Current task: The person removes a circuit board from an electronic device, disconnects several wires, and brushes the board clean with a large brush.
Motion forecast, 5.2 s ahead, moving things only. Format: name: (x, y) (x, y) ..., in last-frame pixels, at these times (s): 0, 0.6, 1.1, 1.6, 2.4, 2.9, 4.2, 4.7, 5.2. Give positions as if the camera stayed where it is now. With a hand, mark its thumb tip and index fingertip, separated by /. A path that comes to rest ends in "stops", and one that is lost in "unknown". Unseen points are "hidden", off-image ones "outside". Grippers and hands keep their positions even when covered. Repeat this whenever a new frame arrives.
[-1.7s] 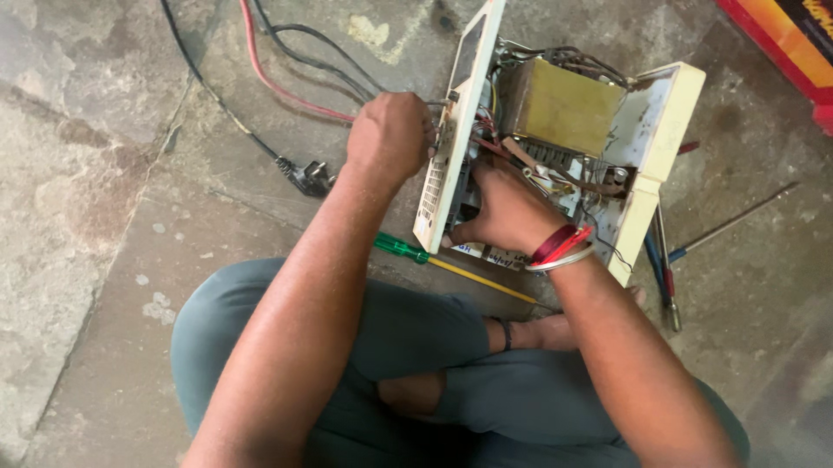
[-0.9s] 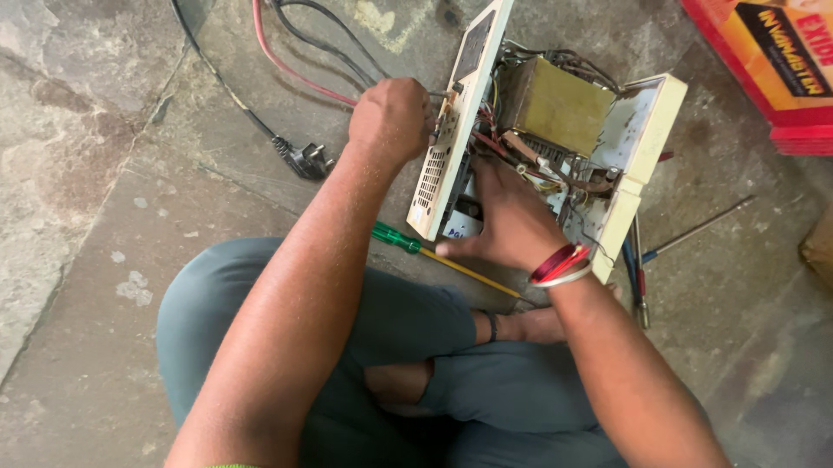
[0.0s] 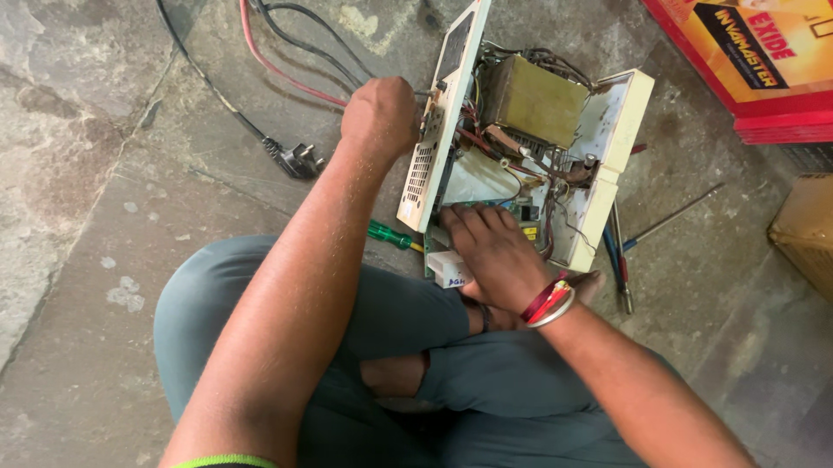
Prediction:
green circuit board with heat sinks: (479, 242) (486, 247) (569, 246) (754, 205) (670, 200) (649, 193) (658, 193) stops
left hand: (406, 121)/(401, 118) (413, 114)/(400, 115) (413, 106)/(400, 108) (416, 109)/(411, 110) (413, 114)/(412, 113) (420, 109)/(407, 111) (415, 107)/(402, 106) (411, 103)/(401, 101) (408, 113)/(400, 106)
right hand: (465, 291)/(446, 208) (472, 301)/(452, 217) (555, 308)/(583, 190) (782, 290)/outside (645, 197)/(731, 158) (622, 200)/(697, 147) (470, 179)/(466, 154) (462, 167)/(463, 155) (458, 167)/(459, 156)

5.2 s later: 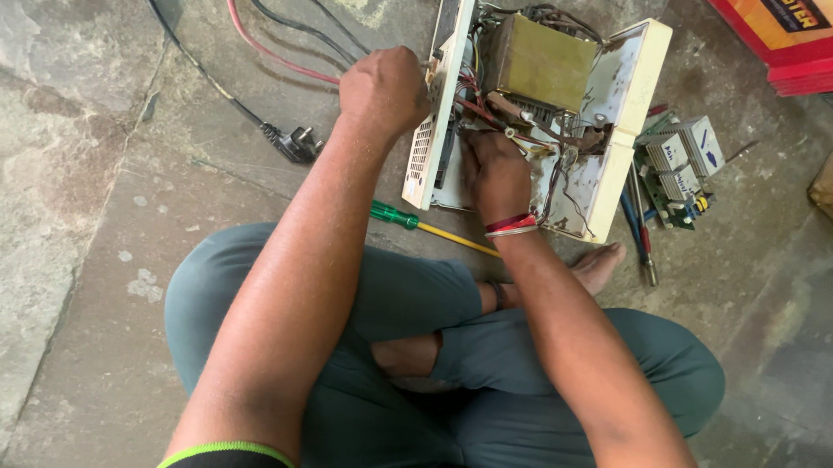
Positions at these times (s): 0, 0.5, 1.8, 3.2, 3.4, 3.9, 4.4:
left hand: (413, 92)/(406, 86) (420, 88)/(408, 84) (429, 71)/(427, 60) (434, 134)/(399, 126) (434, 146)/(410, 110) (429, 150)/(393, 114) (434, 152)/(397, 119)
right hand: (467, 146)/(467, 134) (464, 148)/(461, 134) outside (756, 146)/(756, 130) (726, 144)/(722, 135) (675, 143)/(670, 137) (641, 166)/(642, 140)

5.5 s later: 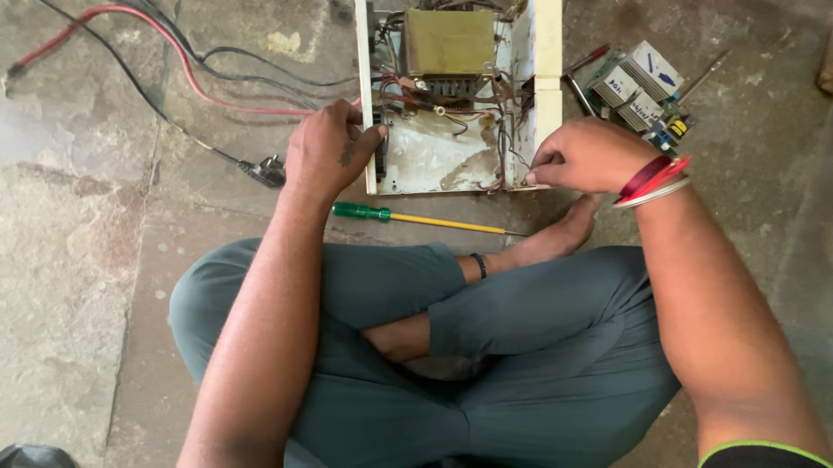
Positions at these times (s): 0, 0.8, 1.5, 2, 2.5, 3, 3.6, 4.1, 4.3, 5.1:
bundle of thin wires with white connectors: (504, 153) (521, 152) (546, 136) (546, 136) (546, 136) (558, 112) (574, 76) (571, 78) (573, 67) (569, 92)
left hand: (380, 134)/(355, 127) (397, 144)/(359, 154) (472, 166)/(458, 138) (470, 113)/(487, 116) (465, 116)/(479, 120) (476, 117)/(492, 115) (511, 132)/(497, 115) (487, 112)/(500, 119) (487, 113)/(496, 113) (490, 123)/(493, 118)
right hand: (535, 178)/(540, 169) (565, 148)/(567, 147) (609, 98)/(612, 105) (596, 107)/(601, 116) (531, 149)/(550, 120) (549, 117)/(554, 119) (574, 77)/(573, 67) (582, 80)/(579, 71) (589, 67)/(586, 57) (576, 109)/(581, 92)

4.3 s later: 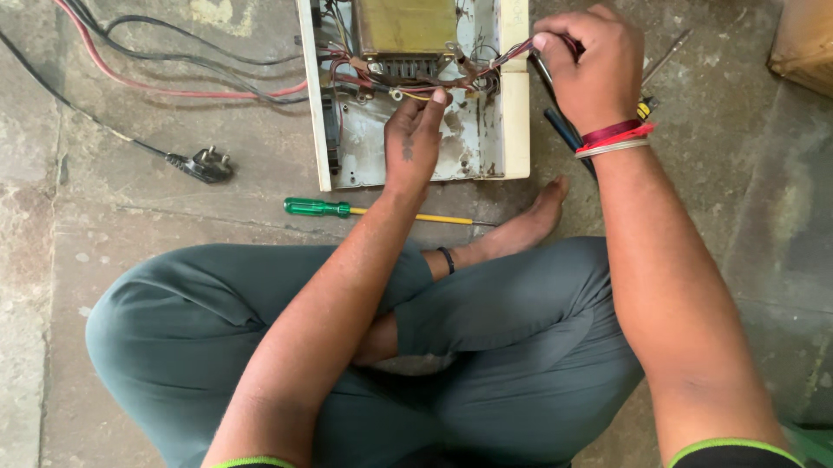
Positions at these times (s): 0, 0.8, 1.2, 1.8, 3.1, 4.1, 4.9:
green circuit board with heat sinks: (643, 101) (643, 101) (643, 101) (643, 101) (643, 101) (628, 50) (536, 295)
bundle of thin wires with white connectors: (527, 47) (524, 72) (523, 79) (527, 63) (506, 103) stops
left hand: (438, 96)/(449, 95) (442, 108)/(446, 101) (450, 116)/(440, 104) (465, 150)/(439, 140) (541, 168)/(548, 163) (310, 90)/(275, 55) (370, 221)/(434, 197)
right hand: (545, 44)/(542, 32) (534, 88)/(538, 69) (535, 106)/(543, 95) (549, 87)/(549, 67) (725, 124)/(729, 116) (589, 96)/(645, 10) (558, 309)/(554, 156)

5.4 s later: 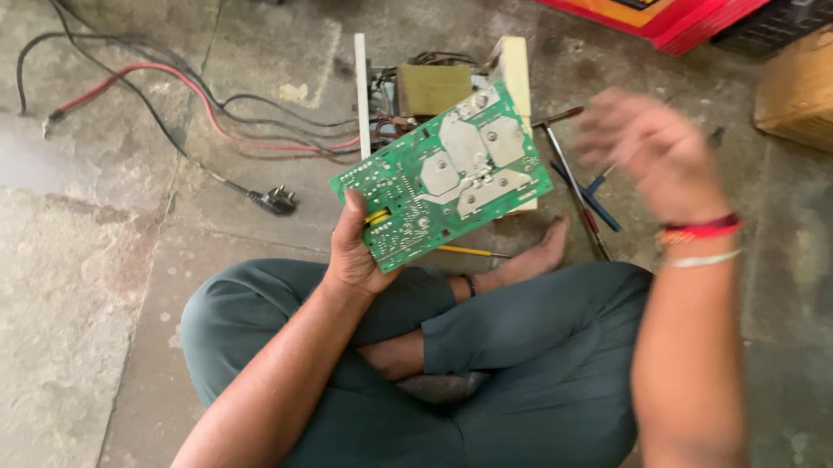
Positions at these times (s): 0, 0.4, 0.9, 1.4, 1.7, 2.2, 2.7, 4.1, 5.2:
green circuit board with heat sinks: (442, 175) (456, 194) (470, 202) (470, 206) (448, 174) (467, 188) (475, 198) (424, 156) (449, 179)
large black paintbrush: (712, 140) (708, 162) (698, 176) (674, 176) (702, 94) (490, 192) (491, 227) (569, 116) (467, 226)
left hand: (351, 195)/(404, 173) (361, 197)/(421, 184) (380, 189)/(444, 190) (384, 197)/(435, 190) (361, 186)/(415, 167) (388, 193)/(439, 177) (401, 195)/(451, 187) (329, 185)/(392, 152) (413, 235)/(427, 173)
right hand: (627, 151)/(612, 122) (692, 170)/(733, 172) (668, 191)/(686, 197) (656, 170)/(676, 177) (737, 80)/(734, 70) (474, 194)/(484, 171) (478, 228)/(471, 202) (527, 134)/(527, 119) (482, 219)/(473, 202)

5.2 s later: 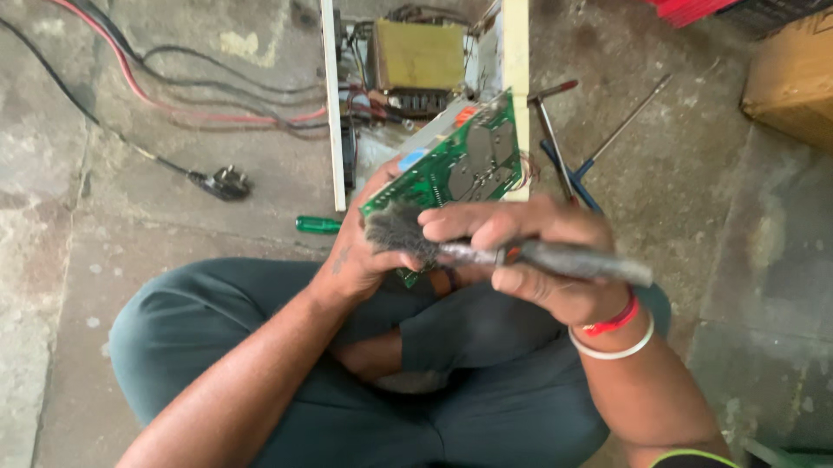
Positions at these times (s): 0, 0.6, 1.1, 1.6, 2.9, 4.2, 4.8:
green circuit board with heat sinks: (449, 175) (463, 198) (462, 194) (467, 194) (455, 200) (352, 127) (369, 144)
large black paintbrush: (488, 252) (578, 176) (624, 158) (618, 163) (478, 289) (476, 279) (489, 225)
left hand: (420, 260)/(427, 173) (445, 272)/(445, 180) (451, 288)/(448, 185) (462, 293)/(453, 196) (378, 239)/(428, 182) (303, 227)/(339, 112) (334, 265)/(367, 121)
right hand: (512, 250)/(501, 229) (576, 182)/(574, 173) (586, 162)/(586, 158) (585, 158)/(587, 146) (478, 295)/(476, 267) (459, 287)/(452, 270) (476, 313)/(469, 303)

